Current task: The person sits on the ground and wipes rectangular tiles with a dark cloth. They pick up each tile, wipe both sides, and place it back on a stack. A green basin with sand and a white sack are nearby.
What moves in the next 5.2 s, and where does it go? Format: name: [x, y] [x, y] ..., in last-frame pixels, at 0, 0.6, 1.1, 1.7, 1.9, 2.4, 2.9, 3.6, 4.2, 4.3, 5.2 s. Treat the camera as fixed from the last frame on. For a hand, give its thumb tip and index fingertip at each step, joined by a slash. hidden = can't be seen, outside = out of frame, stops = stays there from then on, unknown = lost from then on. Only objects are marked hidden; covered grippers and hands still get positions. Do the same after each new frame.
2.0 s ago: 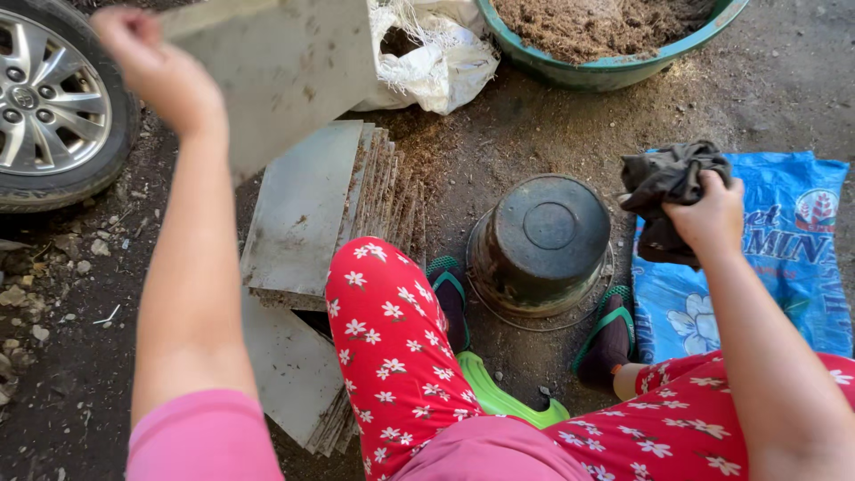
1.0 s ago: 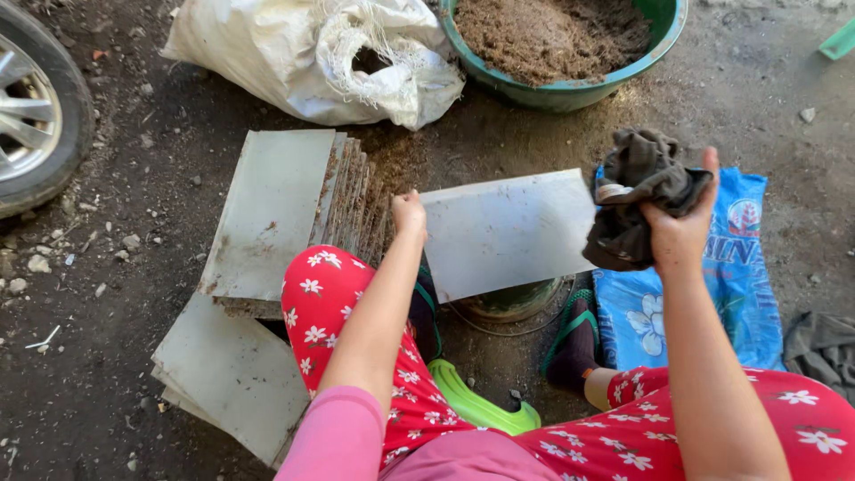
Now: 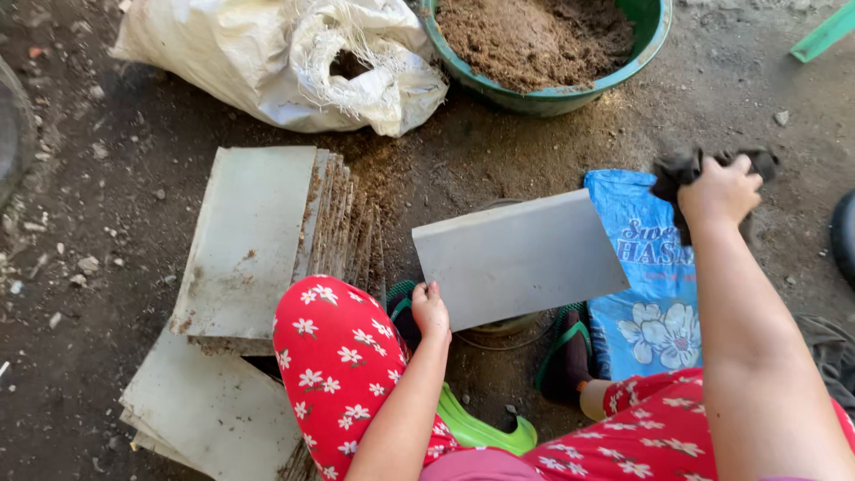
gray rectangular tile: [520, 259] [572, 242] [582, 259] [591, 247] [581, 246] [584, 229] [571, 228] [592, 243] [567, 247] [560, 247] [540, 242]
dark wiping cloth: [701, 180] [513, 250] [512, 256] [512, 256] [512, 256] [512, 256] [512, 256] [512, 256] [512, 256] [512, 256] [517, 268]
blue printed rice sack: [648, 274] [648, 274] [648, 274] [717, 310] [720, 290] outside outside [762, 391] [741, 327] stops
left hand: [433, 277]/[435, 278] [473, 281]/[473, 278] [471, 289]/[472, 284] [478, 278]/[481, 280] [465, 277]/[467, 278] [472, 268]/[470, 263] [463, 266]/[463, 264] [485, 277]/[482, 271] [446, 284]/[449, 282] [444, 284]/[450, 278] [449, 280]/[444, 274]
right hand: [677, 180]/[687, 165] [520, 289]/[518, 259] outside [829, 406]/[822, 411] [852, 391]/[852, 392] outside outside outside outside [699, 279]/[702, 233] [489, 289]/[491, 268]

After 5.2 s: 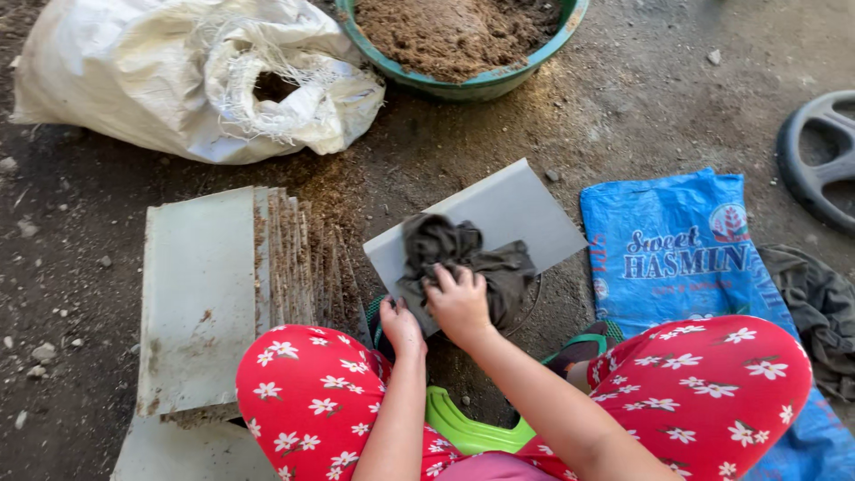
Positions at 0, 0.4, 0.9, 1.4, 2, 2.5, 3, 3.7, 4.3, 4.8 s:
gray rectangular tile: [481, 238] [457, 258] [469, 252] [481, 250] [486, 250] [496, 243] [479, 269] [519, 270] [476, 261] [483, 260]
dark wiping cloth: [465, 267] [514, 224] [555, 198] [455, 214] [625, 201] [635, 203] [611, 202] [462, 273] [528, 153] [618, 180]
left hand: [400, 294]/[394, 288] [403, 297]/[398, 290] [406, 292]/[401, 284] [401, 293]/[397, 286] [512, 349]/[504, 339] [467, 190]/[457, 191] [435, 278]/[420, 270] [397, 267]/[403, 265] [394, 284]/[382, 285] [397, 273]/[393, 279]
right hand: [437, 298]/[434, 277] [477, 254]/[477, 236] [516, 215]/[517, 191] [432, 240]/[418, 217] [633, 175]/[647, 152] [658, 181]/[669, 157] [631, 182]/[644, 161] [427, 302]/[422, 269] [503, 195]/[496, 172] [583, 168]/[592, 156]

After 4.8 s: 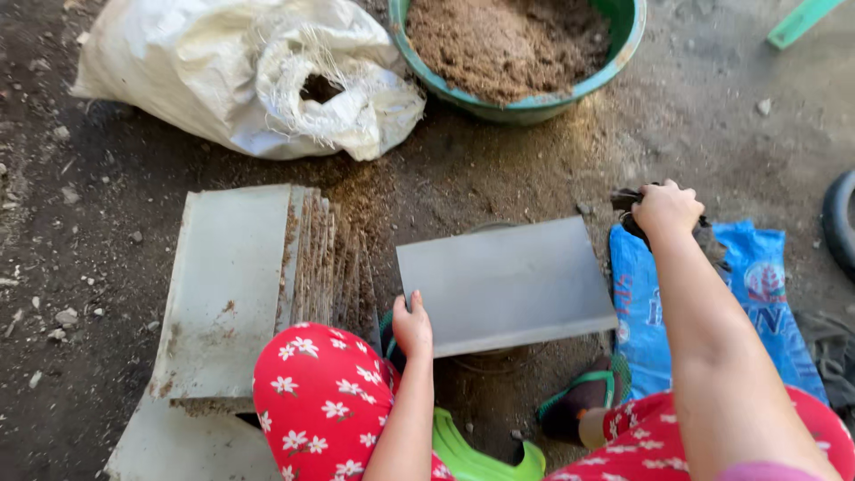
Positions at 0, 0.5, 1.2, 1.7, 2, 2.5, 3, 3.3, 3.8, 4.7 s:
gray rectangular tile: [506, 286] [523, 272] [472, 288] [463, 295] [470, 294] [480, 303] [473, 310] [519, 276] [479, 283] [505, 273]
dark wiping cloth: [657, 220] [484, 283] [518, 250] [513, 261] [513, 261] [513, 261] [513, 261] [453, 286] [556, 244] [685, 269]
blue printed rice sack: [708, 321] [708, 321] [708, 321] [729, 408] [721, 409] outside [704, 354] stops
left hand: [417, 288]/[412, 293] [419, 294]/[418, 295] [403, 300]/[395, 302] [412, 291]/[379, 277] [415, 290]/[386, 276] [424, 298]/[401, 286] [400, 304]/[394, 308] [416, 320]/[415, 316] [422, 321]/[421, 320] [416, 280]/[418, 278]
right hand: [623, 205]/[633, 193] [466, 312]/[460, 285] [486, 287]/[491, 246] outside outside outside [536, 306]/[540, 261] [420, 313]/[411, 291] [507, 256]/[507, 220] [712, 241]/[725, 226]

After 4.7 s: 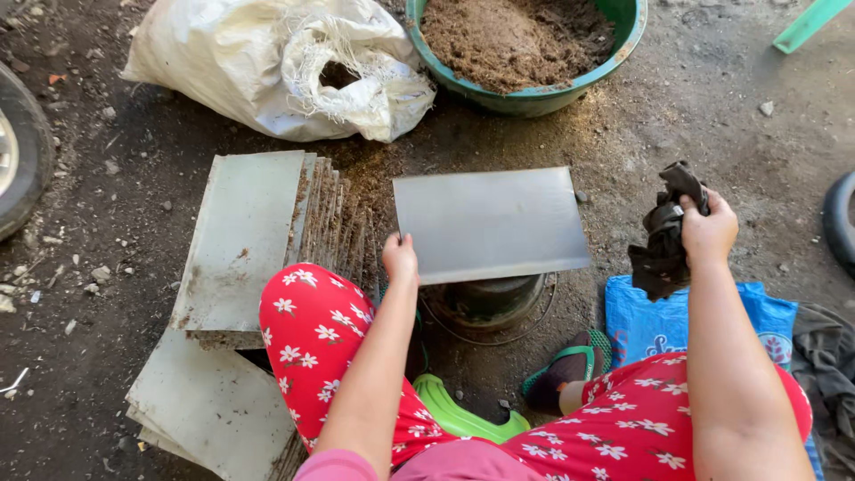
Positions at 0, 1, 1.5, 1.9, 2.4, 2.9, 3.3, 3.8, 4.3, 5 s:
gray rectangular tile: [492, 224] [510, 236] [498, 226] [498, 226] [498, 226] [498, 226] [498, 226] [498, 226] [503, 245] [503, 240]
dark wiping cloth: [668, 231] [646, 202] [492, 121] [349, 141] [336, 136] [337, 129] [356, 123] [415, 114] [471, 218] [674, 210]
left hand: [409, 226]/[411, 226] [480, 256]/[484, 230] [424, 190]/[441, 170] [332, 124]/[369, 106] [301, 112]/[335, 86] [294, 106]/[321, 96] [325, 107]/[326, 106] [407, 160]/[371, 97] [475, 304]/[475, 308] [442, 288]/[442, 288]
right hand: [682, 189]/[695, 176] [676, 172]/[678, 163] [461, 119]/[453, 101] [349, 168]/[324, 147] [317, 150]/[308, 123] [320, 96]/[308, 96] [376, 115]/[384, 121] [389, 124]/[404, 85] [474, 220]/[479, 189] [641, 193]/[655, 182]

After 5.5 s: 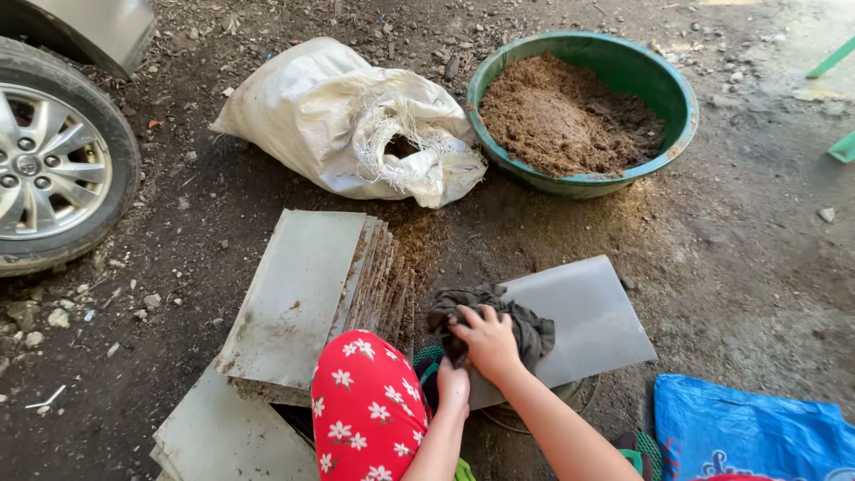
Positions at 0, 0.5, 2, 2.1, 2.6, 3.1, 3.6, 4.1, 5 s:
gray rectangular tile: [561, 327] [546, 330] [530, 320] [541, 328] [557, 341] [572, 349] [558, 351] [548, 324] [528, 337]
dark wiping cloth: [490, 327] [711, 282] [685, 325] [685, 322] [690, 333] [504, 319] [684, 351] [499, 333] [563, 308]
left hand: [470, 355]/[464, 343] [470, 354]/[467, 354] [495, 386]/[481, 385] [541, 435]/[522, 443] [494, 283]/[473, 266] [464, 319]/[452, 316] [471, 311]/[459, 317] [450, 322]/[440, 327] [456, 325]/[444, 333]
right hand: [468, 339]/[450, 323] [674, 261]/[681, 249] [716, 332]/[730, 314] [715, 332]/[727, 312] [724, 329]/[743, 312] [498, 338]/[490, 317] [684, 331]/[687, 314] [496, 347]/[490, 330] [555, 294]/[550, 283]

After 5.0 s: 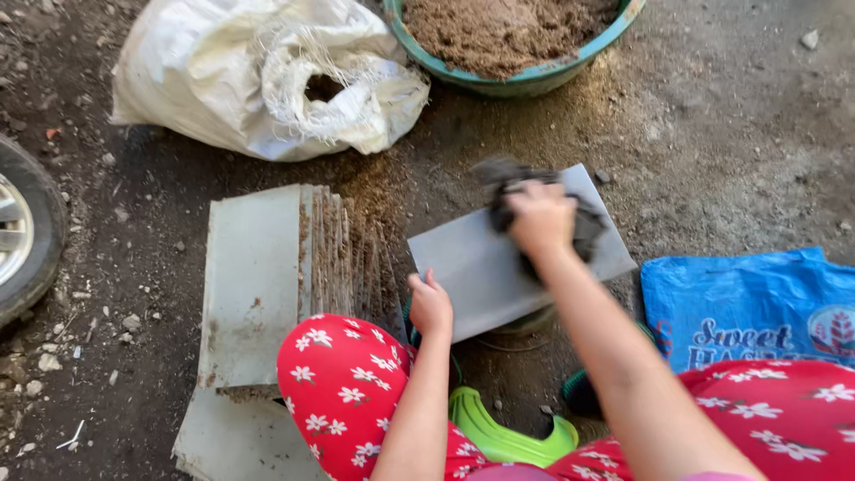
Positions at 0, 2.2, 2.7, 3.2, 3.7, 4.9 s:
gray rectangular tile: [508, 261] hidden [696, 313] stops
dark wiping cloth: [541, 218] [618, 241] [618, 241] [618, 241] [612, 249] [552, 240]
gray rectangular tile: [252, 285] [252, 285] [252, 285] [253, 278] [200, 213] [396, 174]
left hand: [430, 271]/[420, 281] [256, 353]/[221, 355] [219, 355]/[204, 366] [171, 385]/[183, 367] [20, 278]/outside [284, 189]/[282, 179]
right hand: [522, 215]/[514, 204] [716, 204]/[724, 184] [567, 214]/[571, 189] [580, 254]/[625, 218] [583, 255]/[607, 230] [538, 263]/[564, 223]

